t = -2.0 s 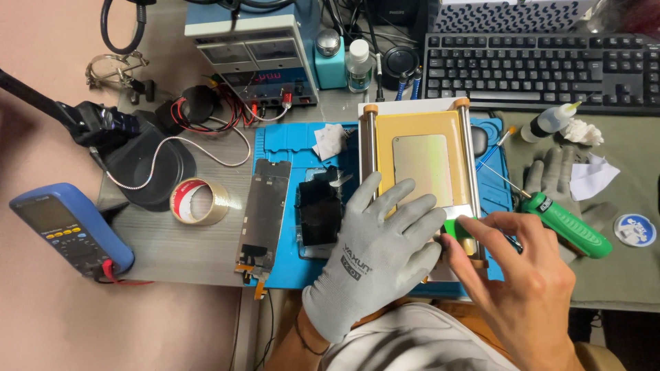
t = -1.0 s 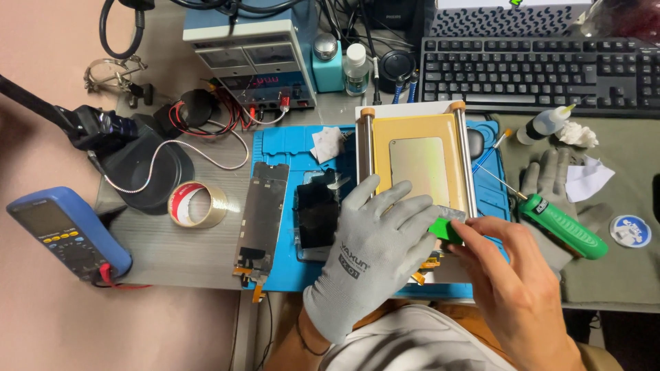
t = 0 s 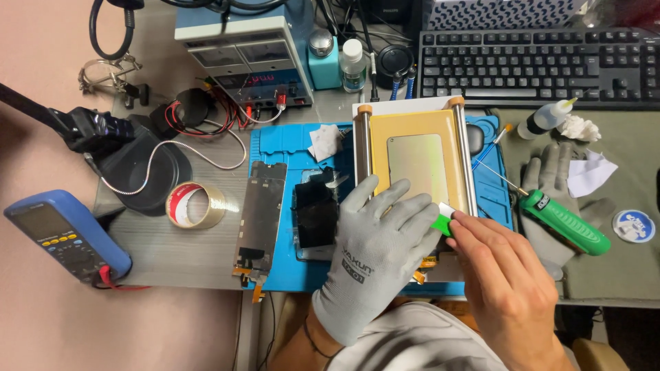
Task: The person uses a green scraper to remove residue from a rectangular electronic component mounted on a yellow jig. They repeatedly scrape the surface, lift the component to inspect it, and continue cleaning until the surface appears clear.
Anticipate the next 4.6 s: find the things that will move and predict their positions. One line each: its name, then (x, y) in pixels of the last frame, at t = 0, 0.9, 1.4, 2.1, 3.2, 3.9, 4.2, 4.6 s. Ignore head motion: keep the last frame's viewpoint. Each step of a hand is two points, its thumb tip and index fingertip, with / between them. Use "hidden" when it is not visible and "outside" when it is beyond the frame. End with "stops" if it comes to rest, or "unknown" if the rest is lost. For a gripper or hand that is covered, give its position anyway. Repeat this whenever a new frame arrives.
left hand: (438, 219)/(434, 208) (438, 220)/(435, 209) (439, 222)/(437, 209) (439, 222)/(437, 209) (426, 214)/(431, 201) stops
right hand: (459, 237)/(454, 223) (459, 241)/(454, 227) (459, 243)/(455, 228) (453, 243)/(452, 230) (442, 237)/(445, 223) (438, 232)/(442, 220) stops

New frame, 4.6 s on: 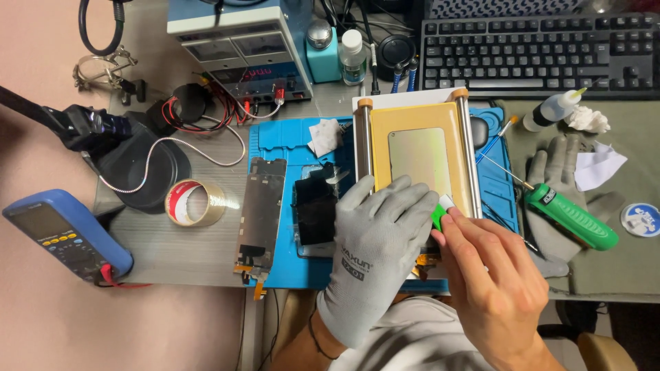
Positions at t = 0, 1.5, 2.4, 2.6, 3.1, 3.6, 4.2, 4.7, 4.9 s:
green razor scraper: (440, 212) (454, 217) (456, 221) (459, 226) (460, 218) (446, 241) (432, 253) (444, 257) (449, 258)
left hand: (424, 206)/(433, 197) (436, 221)/(438, 211) (455, 242)/(441, 196) (444, 227)/(438, 201) (467, 237)/(452, 201) (425, 216)/(434, 205) (323, 191)/(335, 198) (320, 185)/(332, 195) (321, 176)/(320, 209)
right hand: (442, 230)/(444, 218) (471, 246)/(465, 231) (465, 242)/(466, 239) (469, 243)/(469, 242) (477, 237)/(473, 236) (459, 269)/(463, 261) (454, 269)/(454, 262) (470, 263)/(467, 264) (474, 264)/(473, 264)

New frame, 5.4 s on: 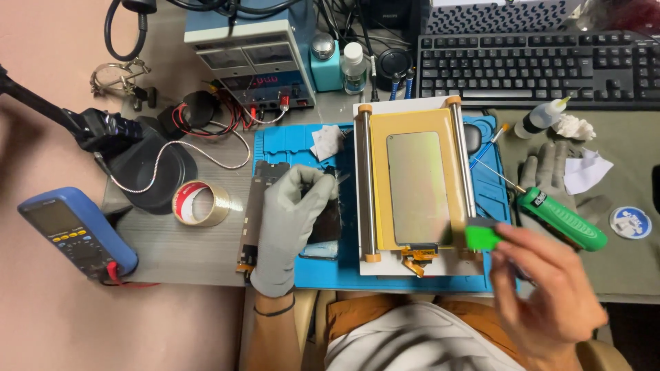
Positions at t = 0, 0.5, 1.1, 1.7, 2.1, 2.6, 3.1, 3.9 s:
green razor scraper: (482, 235) (504, 208) (509, 211) stops
phone display panel with orange flex cable: (419, 189) (419, 189) (419, 189) (420, 195) (423, 191) (332, 151) (319, 158) (238, 226)
left hand: (327, 181)/(323, 189) (396, 245)/(396, 214) (405, 251)/(416, 234) (414, 252)/(422, 247) (402, 243)/(420, 239) (311, 201)/(292, 175) (309, 212)/(299, 210) (235, 261)/(228, 266)
right hand: (501, 251)/(506, 243) (513, 220)/(517, 215) (458, 281)/(478, 244) (441, 287)/(476, 248) (447, 287)/(478, 244) (455, 284)/(481, 247) (456, 286)/(481, 247) (451, 283)/(482, 248)

